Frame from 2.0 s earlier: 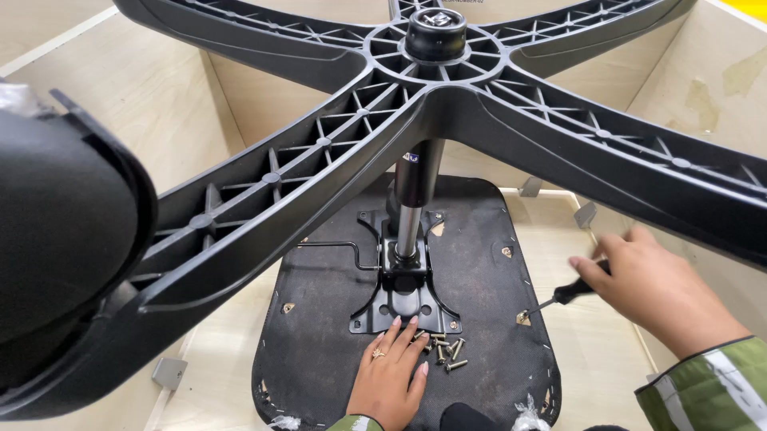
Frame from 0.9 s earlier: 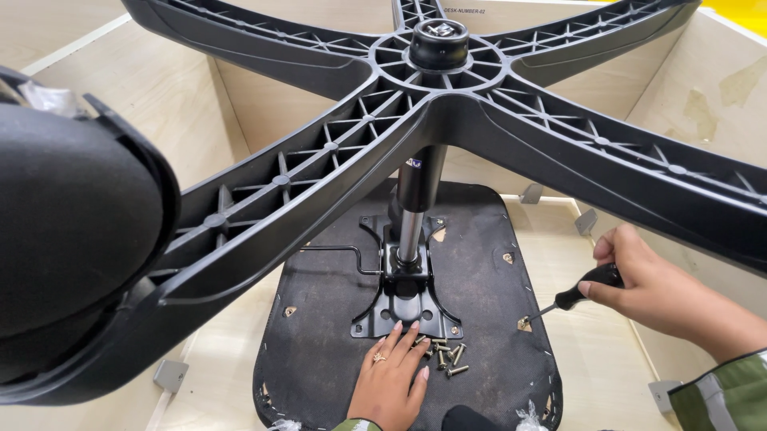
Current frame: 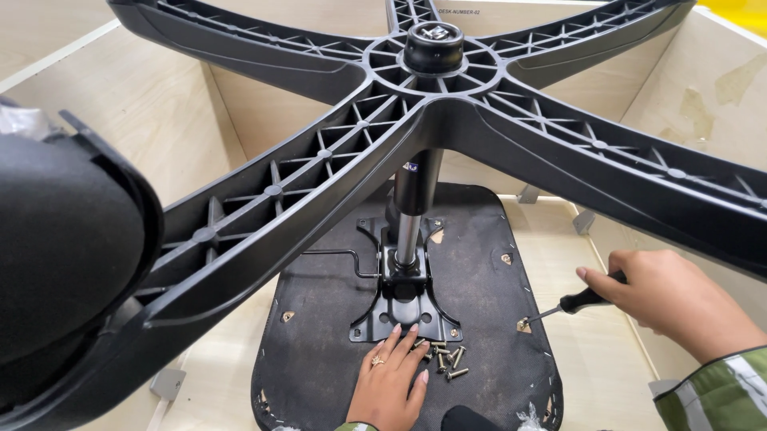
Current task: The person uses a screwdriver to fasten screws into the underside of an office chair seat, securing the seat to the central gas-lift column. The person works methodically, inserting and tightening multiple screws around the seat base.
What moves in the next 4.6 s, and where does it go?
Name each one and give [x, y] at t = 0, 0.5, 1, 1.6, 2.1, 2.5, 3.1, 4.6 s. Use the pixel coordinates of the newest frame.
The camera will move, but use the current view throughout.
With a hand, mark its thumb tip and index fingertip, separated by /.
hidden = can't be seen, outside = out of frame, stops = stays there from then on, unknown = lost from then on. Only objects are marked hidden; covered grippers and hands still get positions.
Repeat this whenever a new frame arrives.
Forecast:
right hand: [587, 280]/[627, 306] [566, 281]/[613, 287] [577, 268]/[613, 283] [575, 285]/[614, 295] [579, 269]/[605, 292] [568, 286]/[609, 275] [567, 276]/[594, 285] [574, 280]/[609, 304]

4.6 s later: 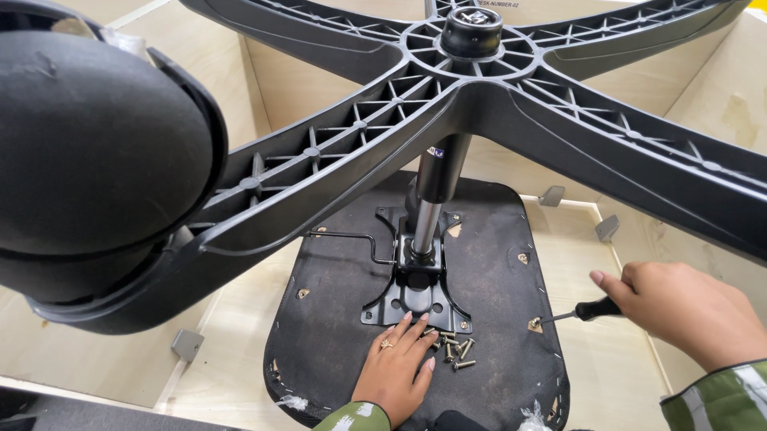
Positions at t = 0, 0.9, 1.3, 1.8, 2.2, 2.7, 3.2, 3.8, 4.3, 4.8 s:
black-handled screwdriver: [588, 310] [578, 301] [579, 299] [580, 298] [579, 302] [572, 301] [577, 301] [582, 309] [576, 304] [561, 295]
left hand: [429, 362]/[434, 335] [421, 356]/[422, 347] [422, 359]/[418, 357] [417, 355]/[414, 347] [409, 351]/[411, 341] [394, 357]/[408, 339] [410, 349]/[407, 341] [415, 355]/[411, 351] [414, 353]/[409, 352] [409, 357]/[425, 340]
right hand: [601, 281]/[636, 309] [586, 297]/[582, 256] [580, 281]/[616, 284] [614, 306]/[592, 255] [579, 294]/[608, 278] [582, 306]/[594, 276] [571, 305]/[599, 255] [599, 292]/[634, 309] [588, 295]/[626, 304] [556, 306]/[559, 278]

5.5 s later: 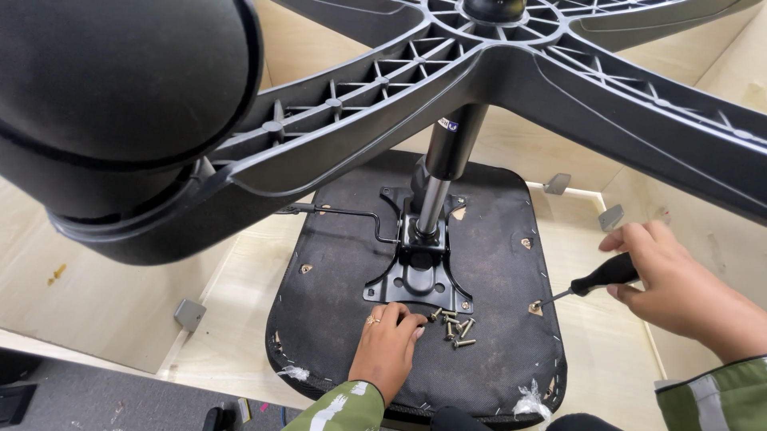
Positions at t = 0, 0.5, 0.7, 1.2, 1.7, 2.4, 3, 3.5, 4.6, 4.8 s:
black-handled screwdriver: [588, 284] [583, 289] [577, 285] [582, 281] [582, 280] [592, 291] [589, 300] [589, 290] [574, 286] [581, 285]
right hand: [602, 288]/[602, 248] [575, 295]/[591, 237] [579, 289]/[588, 256] [578, 273]/[603, 237] [595, 250]/[627, 259] [616, 264]/[642, 279] [621, 316]/[610, 282] [590, 288]/[602, 252] [586, 297]/[579, 263] [599, 294]/[610, 271]

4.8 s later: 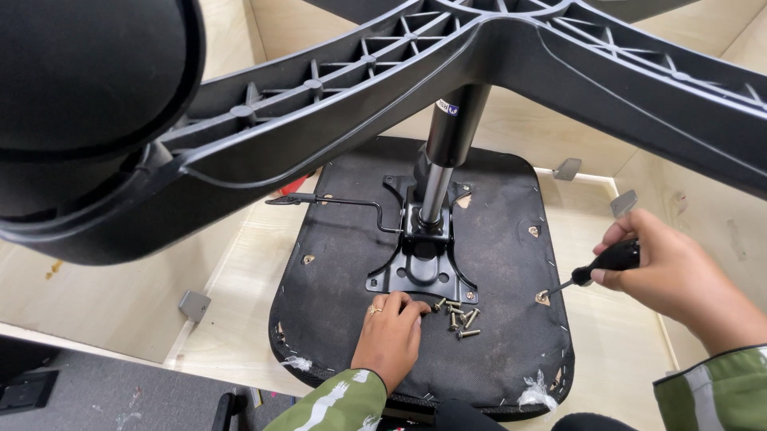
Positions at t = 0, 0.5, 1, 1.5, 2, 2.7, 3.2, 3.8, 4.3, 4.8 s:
black-handled screwdriver: [587, 273] [595, 272] [593, 278] [587, 286] [586, 291] [595, 290] [594, 296] [599, 292] [592, 290] [588, 283]
right hand: [606, 282]/[618, 257] [607, 241]/[647, 275] [609, 235]/[630, 249] [590, 285]/[611, 269] [582, 292]/[595, 261] [605, 294]/[639, 286] [597, 298]/[617, 279] [610, 299]/[615, 266] [607, 265]/[626, 287] [583, 286]/[608, 272]

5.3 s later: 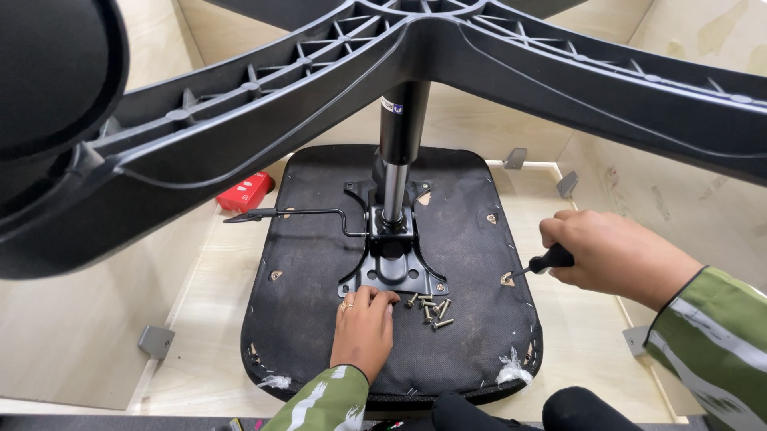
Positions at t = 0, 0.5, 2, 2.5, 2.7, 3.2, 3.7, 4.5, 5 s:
right hand: [558, 270]/[556, 248] [546, 250]/[563, 245] [547, 220]/[566, 243] [569, 271]/[569, 253] [570, 264]/[574, 251] [563, 276]/[598, 275] [559, 255]/[578, 247] [574, 263]/[563, 242] [552, 273]/[560, 250]

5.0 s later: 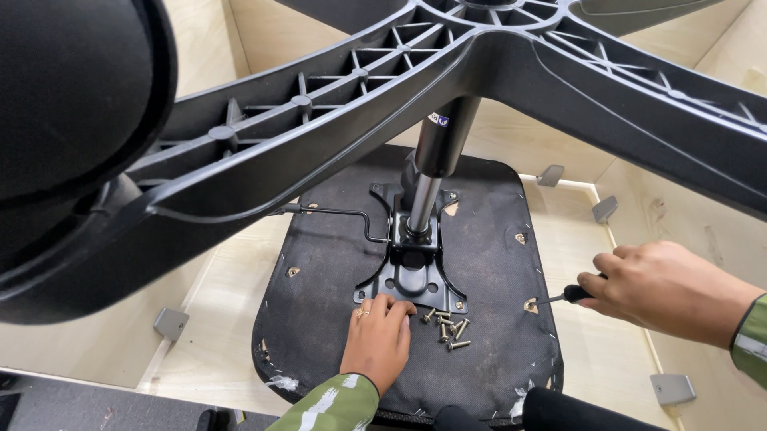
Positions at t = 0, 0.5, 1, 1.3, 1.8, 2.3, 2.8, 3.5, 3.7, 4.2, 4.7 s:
black-handled screwdriver: [574, 293] [580, 298] [571, 294] [512, 287] [482, 280] stops
metal screw: hidden hidden hidden [397, 313] [468, 313] [546, 348] [563, 380] [548, 381] [553, 368] [553, 379] hidden
left hand: [407, 320]/[411, 313] [406, 319]/[406, 306] [403, 320]/[401, 317] [398, 321]/[401, 305] [461, 335]/[468, 307] [492, 363]/[492, 329] [469, 351]/[467, 313] [463, 352]/[463, 315] stops
right hand: [587, 310]/[597, 286] [581, 297]/[621, 302] [584, 297]/[617, 313] [514, 322]/[528, 288] [480, 329]/[477, 316] [559, 357]/[558, 345] [577, 388]/[575, 376] [542, 370]/[572, 389] [546, 366]/[567, 391] [545, 379]/[563, 383] [548, 364]/[574, 404]

